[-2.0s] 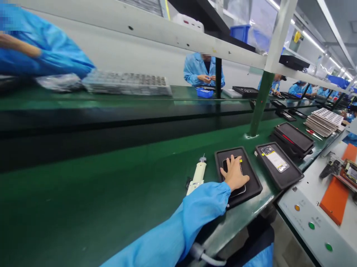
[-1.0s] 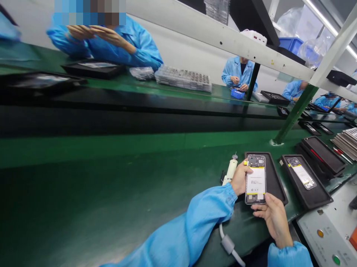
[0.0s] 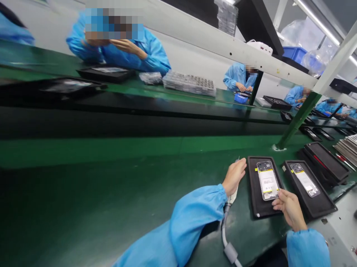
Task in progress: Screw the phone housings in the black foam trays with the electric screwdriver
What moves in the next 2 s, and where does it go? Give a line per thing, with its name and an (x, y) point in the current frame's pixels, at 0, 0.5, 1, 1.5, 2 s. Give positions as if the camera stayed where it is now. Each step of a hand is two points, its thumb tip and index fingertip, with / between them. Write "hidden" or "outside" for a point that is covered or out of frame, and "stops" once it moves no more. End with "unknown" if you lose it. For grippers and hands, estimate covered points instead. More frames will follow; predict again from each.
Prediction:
left hand: (247, 160)/(248, 159) (253, 178)/(253, 180) (250, 179)/(251, 185) (246, 187)/(247, 178) unknown
right hand: (278, 190)/(276, 193) (263, 193)/(266, 188) (285, 188)/(286, 188) unknown

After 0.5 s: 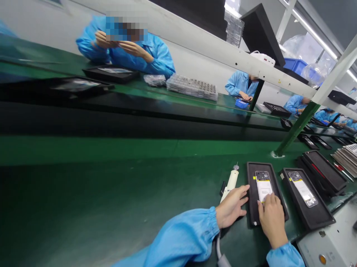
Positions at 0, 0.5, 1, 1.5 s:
left hand: (251, 185)/(251, 187) (247, 186)/(248, 192) (244, 195)/(245, 185) unknown
right hand: (261, 201)/(263, 196) (282, 196)/(284, 197) unknown

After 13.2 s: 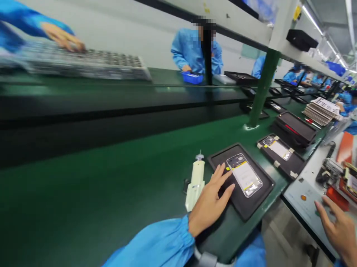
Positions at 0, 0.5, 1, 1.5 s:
left hand: (235, 184)/(234, 171) (226, 181)/(221, 170) (226, 188)/(222, 176) (224, 191)/(223, 181)
right hand: (321, 206)/(325, 197) (340, 229)/(331, 240) (309, 213)/(309, 215) (245, 195)/(254, 181)

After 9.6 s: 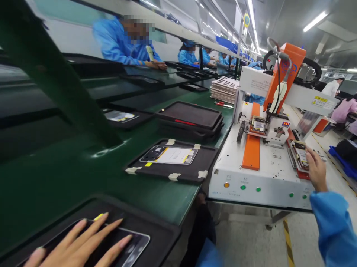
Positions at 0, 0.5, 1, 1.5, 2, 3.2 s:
phone housing with white battery: (95, 245) (95, 245) (95, 245) (125, 232) (98, 256) (107, 247)

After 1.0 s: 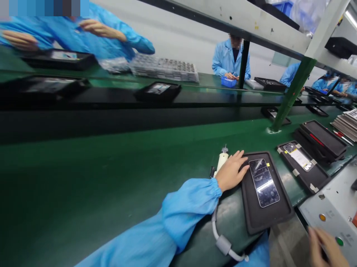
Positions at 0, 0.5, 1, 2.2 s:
phone housing with white battery: (264, 182) (277, 178) (269, 179) (270, 178)
left hand: (247, 167)/(248, 159) (253, 166)/(256, 159) (264, 176)/(266, 179) (263, 175)/(263, 173)
right hand: (283, 215)/(286, 208) (287, 183)/(283, 183) (282, 180)/(274, 179) (276, 187)/(277, 178)

